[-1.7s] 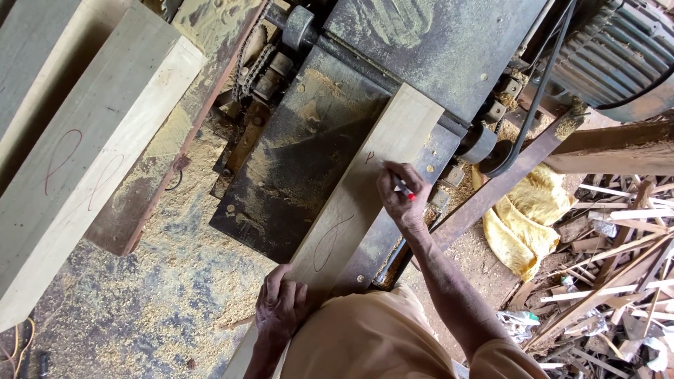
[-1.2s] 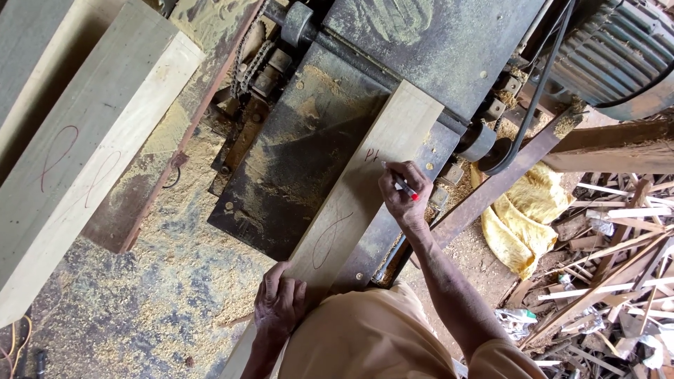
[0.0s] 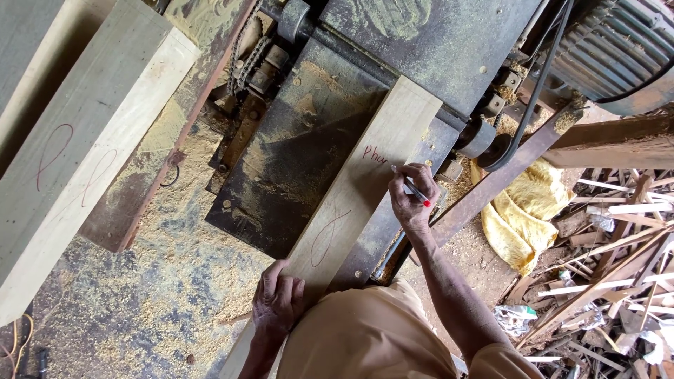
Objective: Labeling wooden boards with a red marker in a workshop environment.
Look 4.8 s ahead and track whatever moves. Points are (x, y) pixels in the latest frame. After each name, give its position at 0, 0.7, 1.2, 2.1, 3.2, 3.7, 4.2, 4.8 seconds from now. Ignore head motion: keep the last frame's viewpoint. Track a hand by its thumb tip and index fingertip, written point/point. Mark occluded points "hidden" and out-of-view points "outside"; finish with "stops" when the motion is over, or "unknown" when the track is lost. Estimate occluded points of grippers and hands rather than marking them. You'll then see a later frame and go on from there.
red-capped marker pen: (412, 187) (408, 183) (408, 184) (416, 181) (427, 139) (425, 138) (412, 279) (451, 227)
left hand: (301, 281)/(294, 285) (301, 281)/(295, 285) (300, 281)/(294, 285) (300, 279)/(294, 284) (299, 278)/(293, 285) (298, 279)/(292, 285) (296, 278)/(295, 285) (242, 340)/(246, 337)
right hand: (400, 174)/(396, 171) (393, 165)/(393, 163) (394, 168)/(392, 165) (401, 165)/(402, 158) (414, 128)/(409, 127) (411, 127)/(408, 124) (394, 251)/(385, 257) (453, 214)/(442, 198)

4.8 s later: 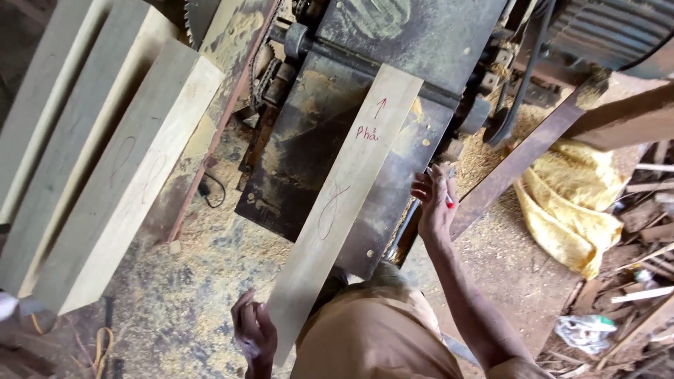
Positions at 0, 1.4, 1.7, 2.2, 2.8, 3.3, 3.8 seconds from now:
red-capped marker pen: (442, 191) (386, 204) (387, 200) (388, 201) (387, 201) (389, 202) (397, 213)
left hand: (258, 305)/(262, 305) (269, 312)/(268, 311) stops
right hand: (440, 176)/(431, 165) (383, 197)/(386, 198) (385, 192)/(386, 194) (385, 192)/(387, 196) (384, 191)/(385, 194) (386, 191)/(387, 195) (395, 201)/(393, 200)

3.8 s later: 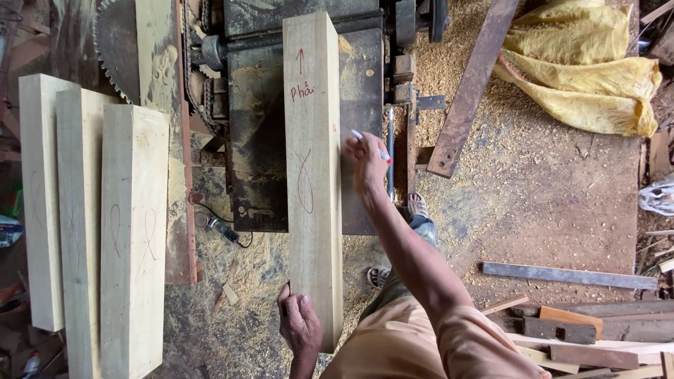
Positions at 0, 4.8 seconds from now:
red-capped marker pen: (372, 146) outside
right hand: (363, 135)/(362, 137) outside

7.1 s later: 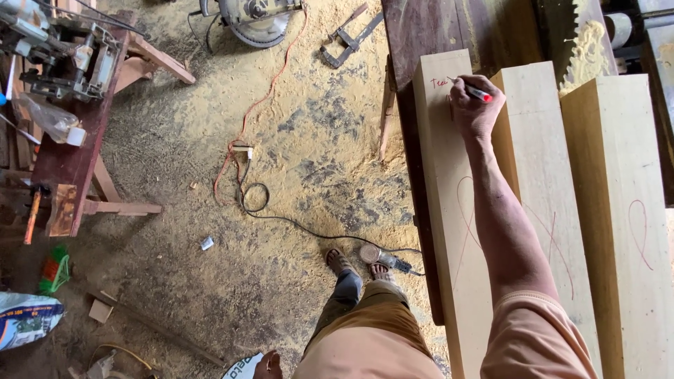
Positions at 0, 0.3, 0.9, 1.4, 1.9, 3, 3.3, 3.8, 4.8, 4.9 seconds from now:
red-capped marker pen: (472, 89) (429, 159) (410, 140) (410, 145) (400, 149) (399, 145) (399, 146) (401, 147) (400, 144) (389, 147)
left hand: (278, 341)/(272, 348) (280, 345)/(276, 346) (223, 269)/(226, 267) (210, 260)/(213, 259) (208, 256)/(211, 259) (208, 253)/(212, 255) (208, 251)/(212, 252) (209, 248)/(214, 249) (218, 242)/(221, 243) (220, 239)/(223, 239)
right hand: (460, 83)/(453, 82) (412, 143)/(409, 140) (412, 135)/(413, 125) (409, 135)/(410, 129) (406, 125)/(403, 134) (409, 123)/(402, 123) (408, 123)/(403, 122) (409, 129)/(403, 125) (405, 120)/(400, 119) (396, 135)/(387, 141)

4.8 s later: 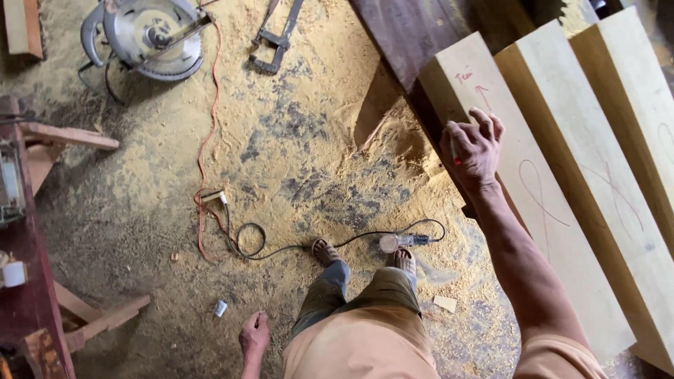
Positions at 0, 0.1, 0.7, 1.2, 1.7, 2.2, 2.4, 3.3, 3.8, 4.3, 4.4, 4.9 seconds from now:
red-capped marker pen: (455, 152) (447, 160) outside outside outside outside outside outside outside outside outside outside
left hand: (264, 313)/(265, 311) (265, 309)/(265, 306) (313, 266)/(309, 267) (557, 322)/(558, 309) (647, 293)/(638, 286) (657, 249)/(640, 242) (626, 247)/(616, 238) (569, 252)/(565, 246) (594, 249)/(585, 246) stops
right hand: (450, 126)/(447, 128) (449, 145)/(442, 155) outside outside outside outside outside outside (660, 78)/(666, 75) (671, 84)/outside outside outside

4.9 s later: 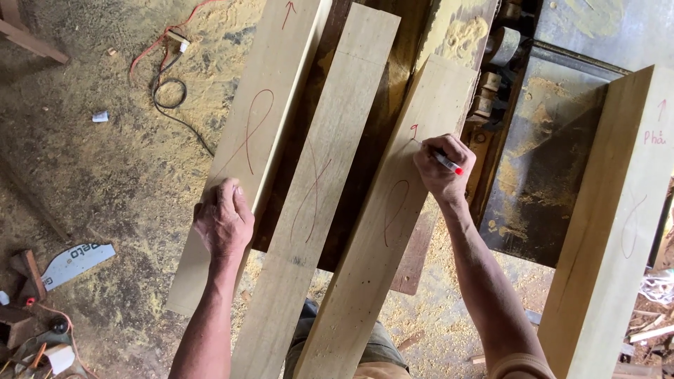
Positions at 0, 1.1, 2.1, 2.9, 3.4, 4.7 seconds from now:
red-capped marker pen: (440, 158) (452, 155) (454, 152) (462, 113) (461, 111) (473, 115)
right hand: (426, 147)/(424, 146) (439, 141)/(437, 138) (440, 138)/(439, 135) (441, 98)/(443, 97) (441, 98)/(444, 94) (456, 101)/(455, 99)

